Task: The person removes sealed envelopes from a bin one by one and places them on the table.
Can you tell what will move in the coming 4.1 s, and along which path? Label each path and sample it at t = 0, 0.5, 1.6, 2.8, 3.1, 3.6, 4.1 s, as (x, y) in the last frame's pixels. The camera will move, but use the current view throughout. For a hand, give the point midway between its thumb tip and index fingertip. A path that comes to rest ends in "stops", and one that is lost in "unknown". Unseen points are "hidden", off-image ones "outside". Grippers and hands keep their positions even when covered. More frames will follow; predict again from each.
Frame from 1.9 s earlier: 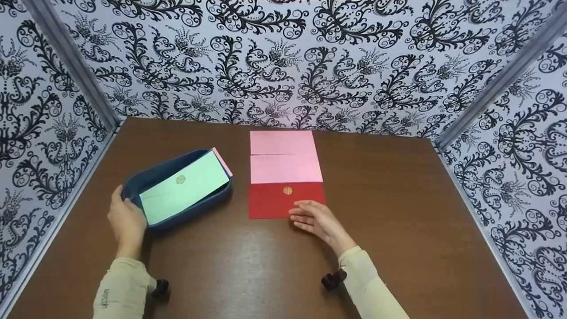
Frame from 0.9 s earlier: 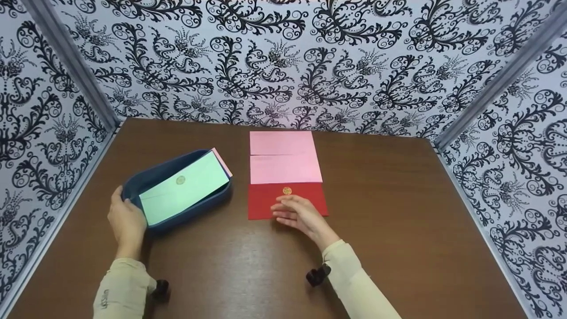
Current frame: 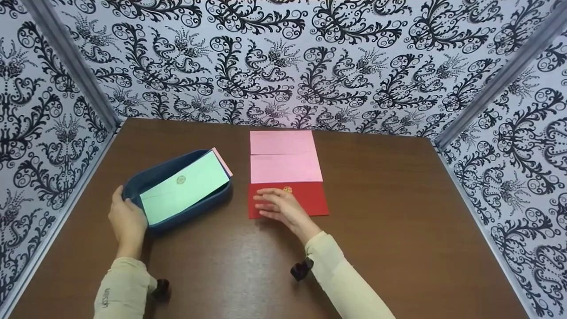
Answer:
right hand: (262, 196) (249, 191) (234, 180) (229, 176) (228, 175) (225, 170) (214, 180)

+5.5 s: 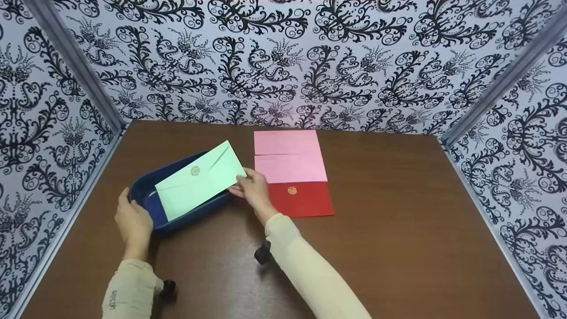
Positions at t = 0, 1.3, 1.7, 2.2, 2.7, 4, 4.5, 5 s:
light green envelope with gold seal: (200, 181) (219, 171) (227, 167) (241, 163) (252, 160) (285, 151) (294, 150) (307, 146)
right hand: (238, 175) (257, 169) (265, 168) (278, 166) (290, 166) (322, 164) (330, 163) (342, 158)

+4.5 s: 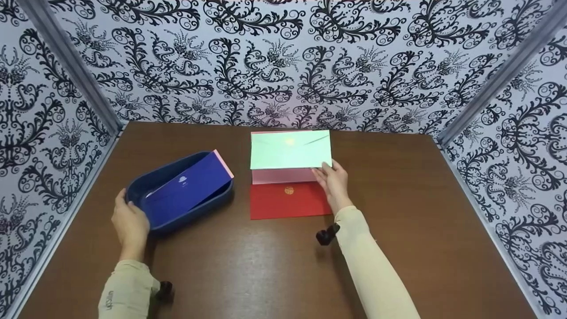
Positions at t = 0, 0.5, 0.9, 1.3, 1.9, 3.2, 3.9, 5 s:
light green envelope with gold seal: (291, 150) (303, 146) (320, 141) (335, 139) (357, 142) (362, 155) stops
right hand: (326, 162) (338, 158) (354, 155) (369, 154) (389, 158) (397, 162) (382, 167) (362, 164)

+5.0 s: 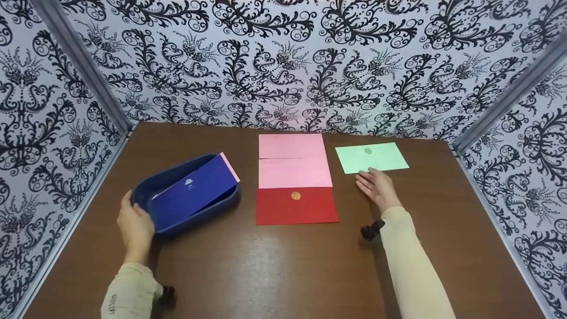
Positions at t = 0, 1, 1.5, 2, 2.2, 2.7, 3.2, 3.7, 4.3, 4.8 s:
right hand: (372, 170) (344, 165) (329, 165) (323, 164) (321, 164) (313, 163) (304, 162) (297, 163) (287, 164) (279, 164)

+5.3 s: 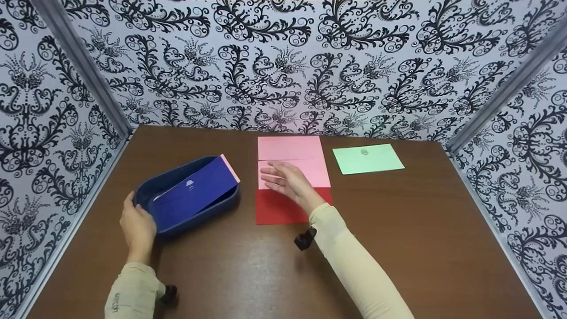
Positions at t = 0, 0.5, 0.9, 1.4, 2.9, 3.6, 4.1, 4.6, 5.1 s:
right hand: (271, 166) (263, 169) (258, 172) (254, 174) (243, 178) (242, 178) (241, 174) (234, 172) (227, 182)

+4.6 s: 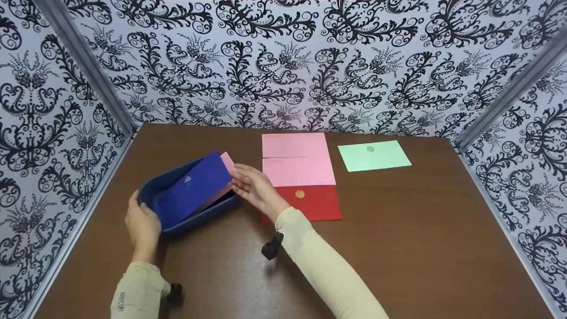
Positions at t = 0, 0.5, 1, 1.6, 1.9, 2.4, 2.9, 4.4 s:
dark blue envelope with silver seal: (192, 188) (194, 189) (194, 189) (200, 190) (205, 190) (211, 189) (219, 186) (254, 170)
right hand: (238, 170) (231, 180) (233, 181) (237, 183) (240, 183) (247, 181) (256, 178) (294, 171)

